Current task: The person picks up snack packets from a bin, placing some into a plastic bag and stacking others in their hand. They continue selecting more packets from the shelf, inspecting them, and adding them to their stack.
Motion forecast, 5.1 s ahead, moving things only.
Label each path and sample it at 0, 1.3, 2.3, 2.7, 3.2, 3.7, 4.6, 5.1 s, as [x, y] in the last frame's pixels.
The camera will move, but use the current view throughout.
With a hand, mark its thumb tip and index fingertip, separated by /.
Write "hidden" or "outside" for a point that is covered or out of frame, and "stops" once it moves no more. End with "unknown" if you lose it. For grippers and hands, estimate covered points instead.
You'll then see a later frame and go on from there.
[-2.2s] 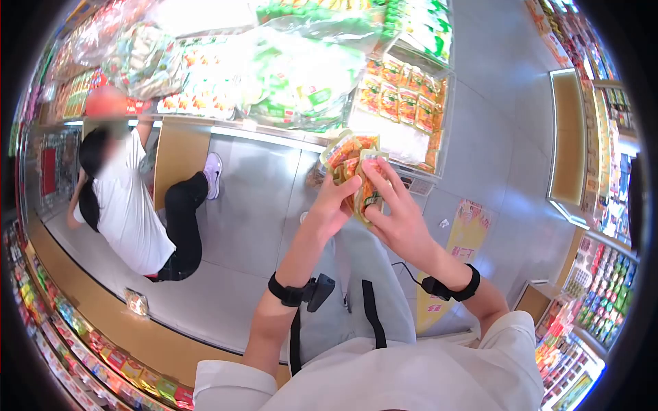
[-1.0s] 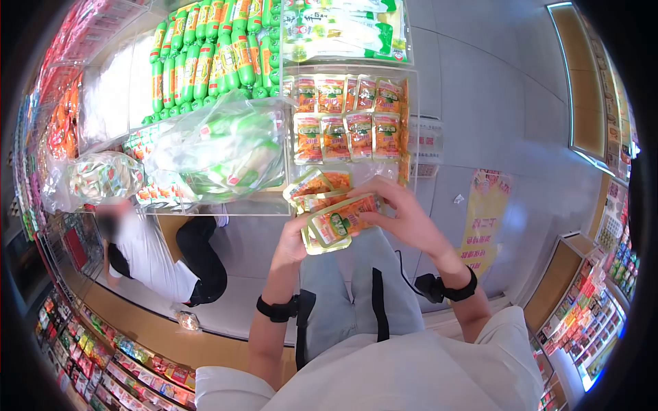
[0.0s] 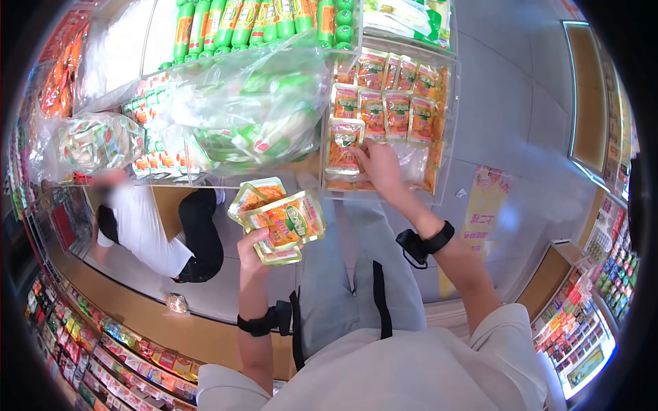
stack of orange snack packets: [271, 216] [321, 203] [339, 204] [348, 221] [272, 219] [270, 220] [284, 203] [325, 198]
orange snack packet: [288, 220] [367, 146] [379, 154] [379, 154] [379, 154] [379, 154] [372, 161] [388, 157]
orange snack packet: hidden [334, 222] [390, 230] [393, 244] [325, 223] [323, 222] [336, 206] [384, 192]
left hand: [263, 231]/[272, 201] [339, 218]/[334, 189] [346, 208]/[346, 191] [367, 243]/[361, 216] [297, 238]/[283, 215] [297, 238]/[279, 212] [310, 219]/[297, 194] [349, 214]/[340, 192]
right hand: [348, 150]/[365, 155] [374, 136]/[386, 131] [402, 215]/[394, 208] [400, 216]/[394, 208] [355, 126]/[357, 112] [377, 126]/[382, 124] [377, 169]/[386, 179] [396, 184]/[391, 179]

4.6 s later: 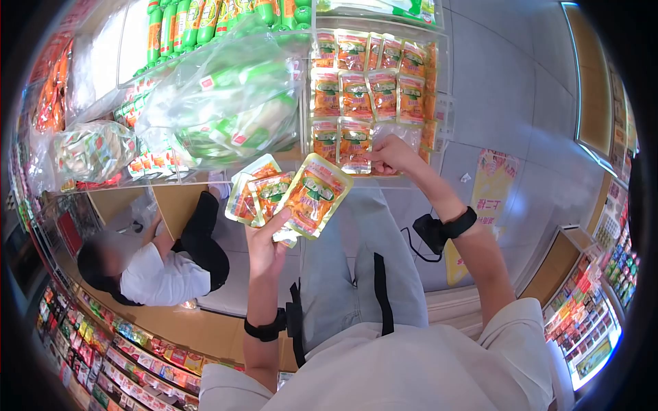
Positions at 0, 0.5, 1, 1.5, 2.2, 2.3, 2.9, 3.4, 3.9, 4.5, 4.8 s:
stack of orange snack packets: [261, 195] [303, 188] [281, 188] [291, 188] [332, 186] [337, 188] [312, 188] [317, 186] [336, 176] [308, 169] [306, 170]
orange snack packet: [314, 195] [364, 178] [375, 147] [380, 149] stops
orange snack packet: hidden [320, 189] [299, 195] [310, 196] [366, 198] [371, 202] [407, 146] [407, 147] [410, 139] stops
orange snack packet: hidden hidden hidden hidden hidden hidden [340, 204] [346, 203] [371, 205] [346, 195] [346, 194]
left hand: [287, 210]/[275, 185] [328, 203]/[320, 181] [303, 199]/[296, 179] [314, 200]/[306, 179] [355, 202]/[344, 174] [358, 208]/[348, 178] [329, 201]/[328, 183] [331, 196]/[331, 177] [359, 198]/[350, 174] [332, 187]/[320, 169] [330, 187]/[320, 170]
right hand: [365, 155]/[376, 164] [378, 169]/[374, 164] [386, 135]/[386, 126] [390, 131]/[403, 130] [379, 179]/[375, 173] [380, 180]/[375, 175] [408, 128]/[407, 120] [416, 132]/[411, 119] [384, 195]/[386, 194] [390, 125]/[386, 117] [383, 124]/[381, 119]

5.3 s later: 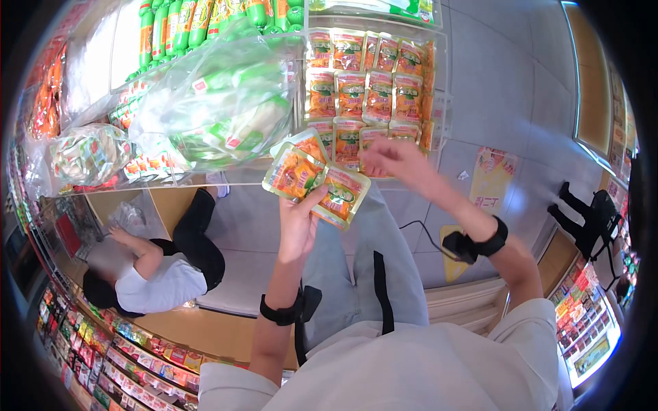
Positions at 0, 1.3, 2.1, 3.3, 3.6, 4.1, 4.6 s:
stack of orange snack packets: [299, 170] [291, 161] [313, 144] hidden hidden hidden hidden
orange snack packet: [341, 195] [330, 49] [321, 52] stops
orange snack packet: hidden hidden hidden [401, 58] [392, 41] [351, 55] [348, 53]
orange snack packet: hidden hidden hidden [373, 99] [354, 86] [348, 104] [338, 103]
left hand: [323, 187]/[314, 167] [309, 170]/[306, 150] [327, 152]/[323, 140] [363, 102]/[361, 86] [351, 92]/[345, 77] [343, 105]/[336, 93] [336, 96]/[337, 92]
right hand: [362, 166]/[366, 164] [346, 51]/[354, 55] [345, 137]/[358, 137] [426, 58]/[432, 27] [414, 44]/[416, 34] [362, 40]/[368, 41] [380, 46]/[378, 53]

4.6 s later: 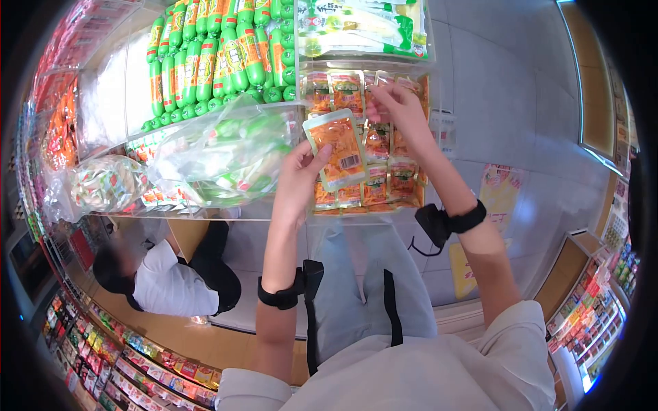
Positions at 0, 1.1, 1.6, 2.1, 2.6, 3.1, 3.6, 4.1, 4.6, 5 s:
orange snack packet: [337, 149] [372, 191] [383, 107] [375, 95] stops
clear plastic bag of snack packets: hidden hidden hidden hidden [318, 202] [340, 179] [358, 194] [361, 190] stops
left hand: [333, 149]/[334, 143] [355, 195]/[348, 171] [366, 177]/[362, 167] [307, 250]/[306, 243] [307, 239]/[306, 235] [327, 178]/[329, 171] [343, 196]/[351, 183] stops
right hand: [374, 92]/[373, 97] [389, 184]/[381, 178] [389, 114]/[391, 116] [376, 100]/[393, 92] [343, 227]/[343, 217] [364, 189]/[361, 187] [376, 211]/[378, 209] [361, 174]/[359, 162] [368, 180]/[363, 169] [367, 177]/[365, 173]

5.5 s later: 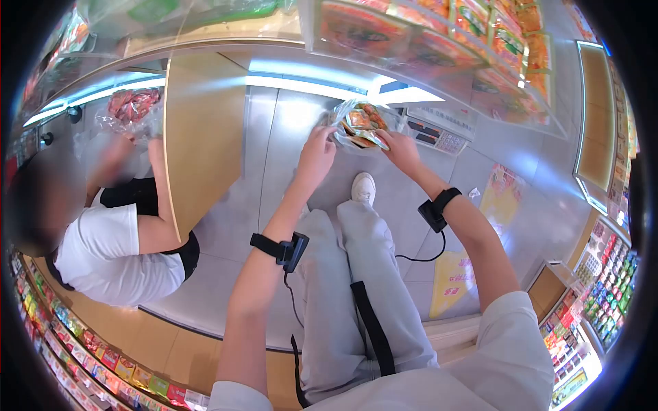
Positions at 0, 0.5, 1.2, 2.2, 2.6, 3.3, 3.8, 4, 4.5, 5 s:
stack of orange snack packets: [362, 120] [439, 254] hidden hidden hidden hidden hidden hidden hidden hidden
left hand: [334, 142]/[335, 128] [385, 205]/[432, 209] unknown
right hand: [383, 148]/[376, 132] [459, 252]/[460, 232] unknown

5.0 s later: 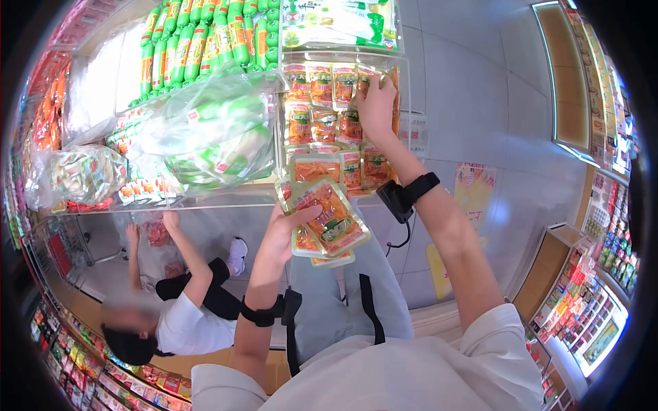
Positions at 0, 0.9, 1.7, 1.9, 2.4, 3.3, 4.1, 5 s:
stack of orange snack packets: [322, 211] [326, 195] [320, 207] [298, 198] [278, 203] [290, 194] [314, 196] [293, 187]
orange snack packet: [330, 217] [337, 197] [350, 195] [330, 172] [305, 113] [296, 118] stops
orange snack packet: hidden hidden hidden hidden [287, 212] [306, 197] [330, 183] [322, 116]
left hand: [317, 209]/[317, 182] [329, 188]/[325, 173] [324, 204]/[320, 185] [302, 193]/[295, 176] [277, 197]/[271, 185] [293, 189]/[288, 173] [321, 188]/[320, 174] [296, 181]/[295, 170]
right hand: [362, 93]/[371, 79] [354, 202]/[363, 195] [342, 172]/[335, 157] [345, 164]/[341, 153] [309, 110]/[321, 116] [310, 199]/[320, 196] [352, 175]/[346, 172] [324, 133]/[334, 138]

